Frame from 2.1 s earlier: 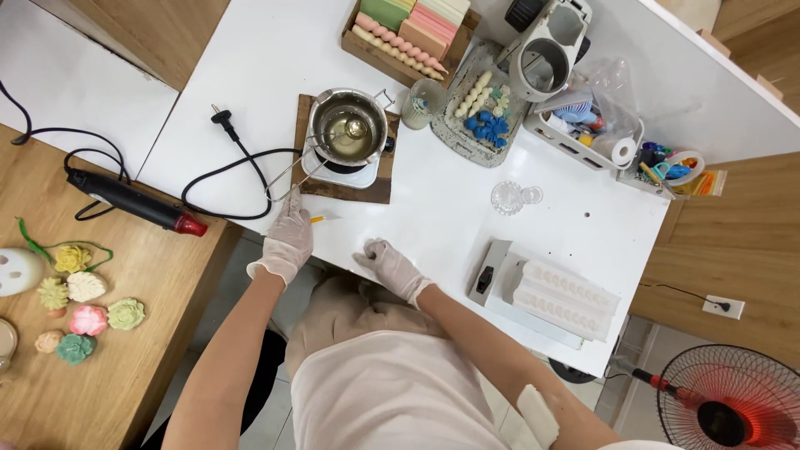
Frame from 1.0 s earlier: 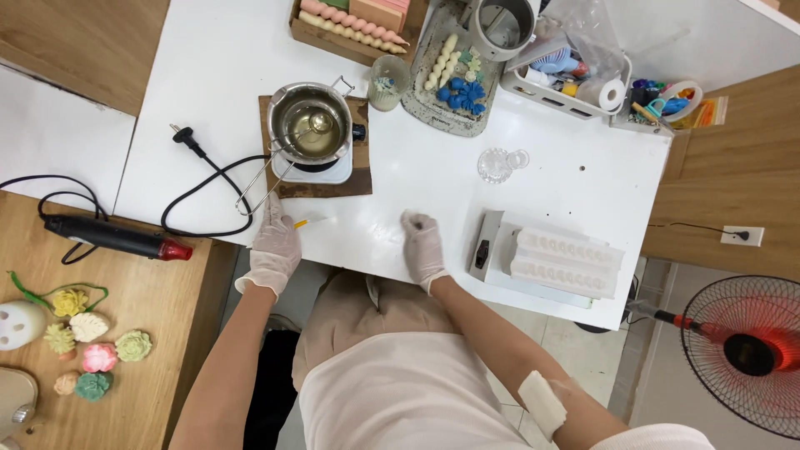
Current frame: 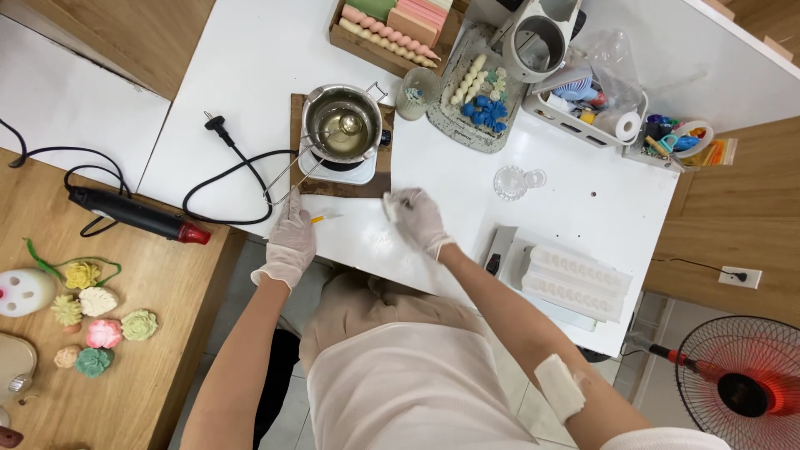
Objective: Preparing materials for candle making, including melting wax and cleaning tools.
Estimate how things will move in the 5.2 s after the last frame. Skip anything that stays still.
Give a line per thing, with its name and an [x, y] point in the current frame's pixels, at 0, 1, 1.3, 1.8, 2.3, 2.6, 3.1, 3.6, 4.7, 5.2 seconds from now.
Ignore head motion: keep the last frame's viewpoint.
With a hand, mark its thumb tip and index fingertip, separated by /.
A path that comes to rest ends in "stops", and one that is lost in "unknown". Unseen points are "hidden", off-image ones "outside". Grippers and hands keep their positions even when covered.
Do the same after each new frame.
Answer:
crumpled white tissue: [391, 204] [377, 164] [377, 181] [387, 204] [383, 167] [383, 188] [398, 168] [392, 216] [388, 174] [391, 178]
right hand: [395, 206]/[391, 203] [375, 169]/[373, 159] [381, 190]/[368, 177] [393, 218]/[381, 206] [387, 171]/[377, 168] [389, 192]/[376, 188] [395, 171]/[396, 171] [401, 222]/[394, 217] [381, 180]/[384, 175] [387, 185]/[385, 175]

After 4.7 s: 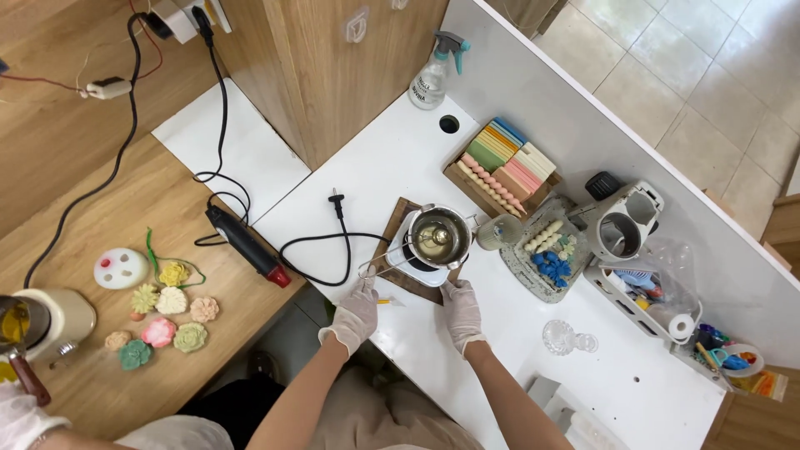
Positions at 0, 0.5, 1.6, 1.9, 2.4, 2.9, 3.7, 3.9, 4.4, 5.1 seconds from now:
yellow-handled scraper tool: [384, 300] [389, 303] [383, 313] [382, 317] [380, 315] [376, 313] [373, 323] stops
crumpled white tissue: [451, 286] [454, 290] [457, 287] [456, 295] [458, 290] [439, 302] [436, 312] [449, 295] [435, 311] [467, 285]
left hand: [369, 307]/[369, 290] [373, 309]/[372, 294] [365, 318]/[367, 297] [367, 318]/[369, 297] [366, 317]/[369, 298] [363, 314]/[365, 299] [361, 317]/[363, 307] [357, 321]/[358, 310] [361, 321]/[363, 307] [358, 318]/[360, 303]
right hand: [445, 289]/[447, 286] [449, 295]/[449, 286] [452, 294]/[451, 286] [451, 304]/[447, 295] [455, 299]/[451, 289] [438, 316]/[432, 298] [440, 327]/[431, 309] [448, 306]/[440, 292] [436, 321]/[432, 309] [461, 290]/[463, 285]

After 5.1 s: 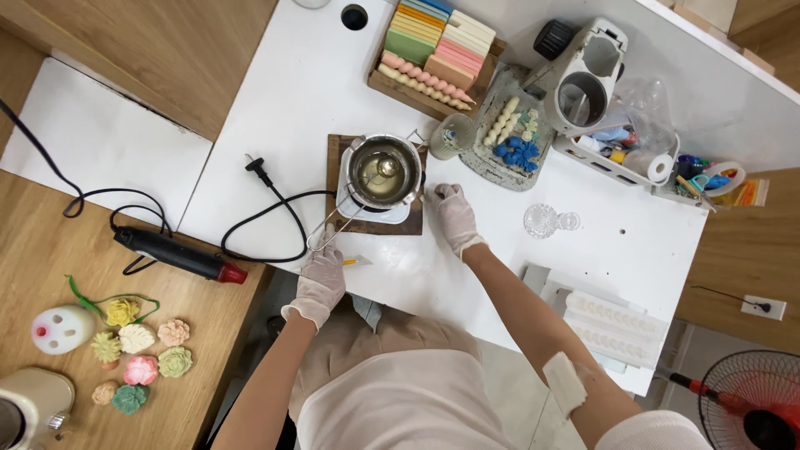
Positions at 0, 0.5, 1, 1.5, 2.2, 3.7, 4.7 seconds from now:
crumpled white tissue: [435, 193] [454, 196] [456, 207] [436, 179] [415, 218] [406, 236] [414, 234]
right hand: [430, 200]/[431, 193] [464, 201]/[457, 186] [471, 206]/[461, 210] [431, 188]/[428, 183] [416, 228]/[405, 215] [412, 244]/[408, 237] [419, 240]/[419, 232]

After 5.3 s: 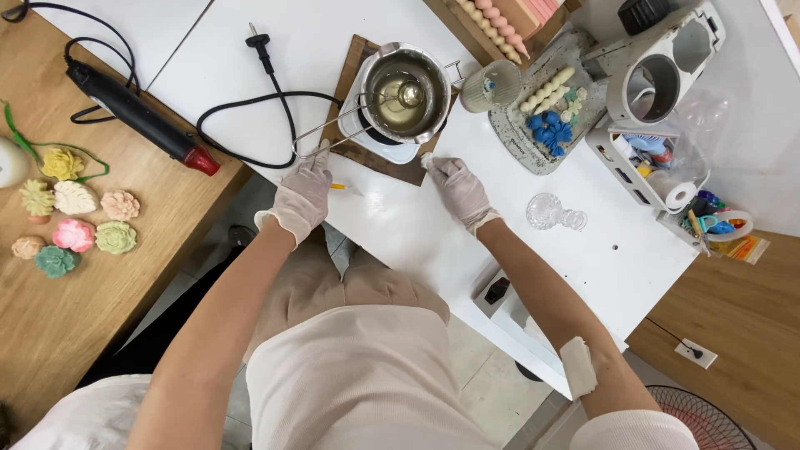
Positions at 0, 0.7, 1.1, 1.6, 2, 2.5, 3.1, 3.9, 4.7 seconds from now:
yellow-handled scraper tool: [339, 186] [340, 188] [340, 188] [339, 191] [337, 190] [338, 189] [340, 189] [299, 78] [353, 78]
crumpled white tissue: [429, 161] [400, 170] [361, 155] [359, 158] [415, 168] [407, 166] [436, 161] [443, 158] [451, 148]
steel melting pot with wire handle: [405, 94] [405, 94] [405, 94] [405, 94] [405, 94] [405, 94] [405, 94] [405, 94] [401, 132]
white electric hot plate with black cord: [386, 124] [386, 124] [386, 124] [386, 124] [386, 124] [386, 124] [386, 124] [386, 124] [380, 142]
brown cardboard mat: [382, 117] [382, 117] [382, 117] [382, 117] [382, 117] [382, 117] [382, 117] [382, 117] [384, 136]
left hand: [317, 190]/[320, 180] [321, 188]/[322, 176] [320, 189]/[323, 177] [318, 190]/[320, 176] [316, 192]/[317, 178] [322, 187]/[321, 177] [330, 196]/[324, 188] [320, 87]/[314, 100] [361, 81]/[367, 83]
right hand: [431, 173]/[429, 163] [402, 187]/[400, 168] [363, 189]/[360, 155] [378, 190]/[359, 158] [421, 196]/[414, 165] [409, 189]/[406, 163] [437, 178]/[433, 160] [448, 172]/[447, 163] [452, 155]/[452, 148]

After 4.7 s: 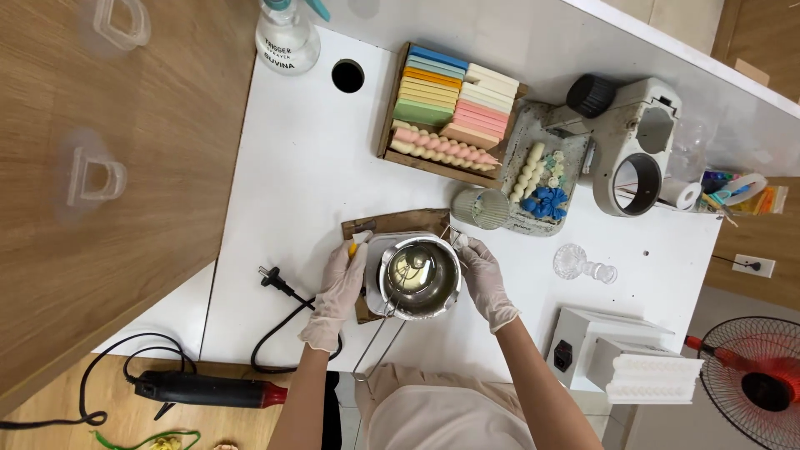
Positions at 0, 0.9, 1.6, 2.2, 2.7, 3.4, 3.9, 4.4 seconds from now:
yellow-handled scraper tool: [354, 247] [343, 236] [411, 217] [280, 290] [302, 316] [332, 307] [329, 309] [326, 321]
crumpled white tissue: [460, 241] [466, 261] hidden hidden hidden hidden hidden hidden
steel melting pot with wire handle: [419, 275] [423, 282] [422, 290] [423, 285] [433, 302] [386, 289] [391, 284] [385, 297]
white electric hot plate with black cord: [398, 271] [396, 277] [397, 283] [391, 273] [391, 273] [384, 278] [385, 279] [382, 290]
brown cardboard mat: [398, 262] [402, 268] [400, 277] [402, 275] [402, 275] [392, 278] stops
left hand: [363, 250]/[366, 240] [356, 233]/[352, 246] [418, 230]/[402, 225] [313, 282]/[301, 272] [326, 294]/[312, 299] [344, 305]/[346, 296] [345, 306]/[348, 294] [342, 316]/[342, 305]
right hand: [464, 248]/[460, 240] [465, 266]/[461, 259] [449, 313]/[442, 306] [481, 291]/[470, 285] [485, 304]/[475, 295] [431, 256]/[419, 259] [429, 254]/[412, 254] [422, 258]/[409, 267]

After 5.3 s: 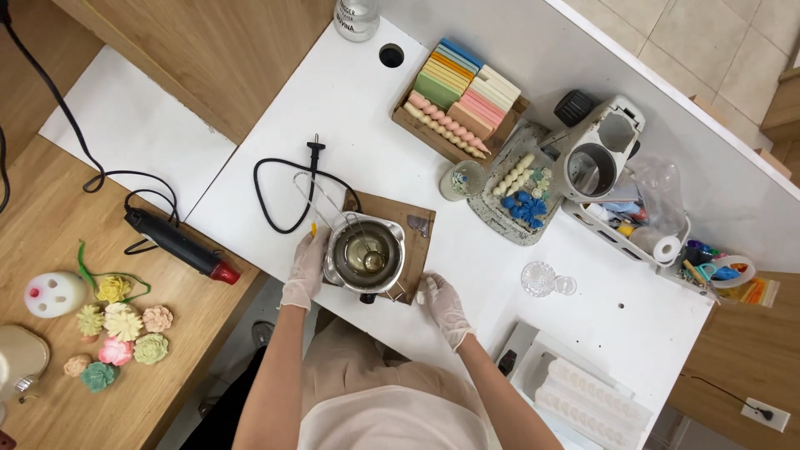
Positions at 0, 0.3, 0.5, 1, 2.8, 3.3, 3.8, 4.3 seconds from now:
yellow-handled scraper tool: [314, 229] [338, 198] [343, 173] [165, 251] [514, 333] [523, 338] [408, 344] [405, 332]
crumpled white tissue: [421, 296] [408, 316] [391, 315] [467, 302] hidden hidden hidden [422, 358]
steel melting pot with wire handle: [366, 255] [371, 249] [370, 243] [352, 263] stops
brown cardboard mat: [380, 245] [383, 250] [381, 248] [370, 264] stops
left hand: [323, 228]/[328, 231] [344, 201]/[346, 214] [349, 177]/[355, 188] [187, 245]/[211, 219] [505, 348]/[472, 335] [518, 365]/[518, 344] [397, 333]/[411, 321] [410, 338]/[419, 321]
right hand: [430, 278]/[423, 278] [414, 298]/[407, 299] [395, 298]/[389, 303] [467, 304]/[459, 298] [459, 343]/[454, 324] [481, 288]/[481, 275] [416, 337]/[414, 330] [425, 356]/[419, 343]

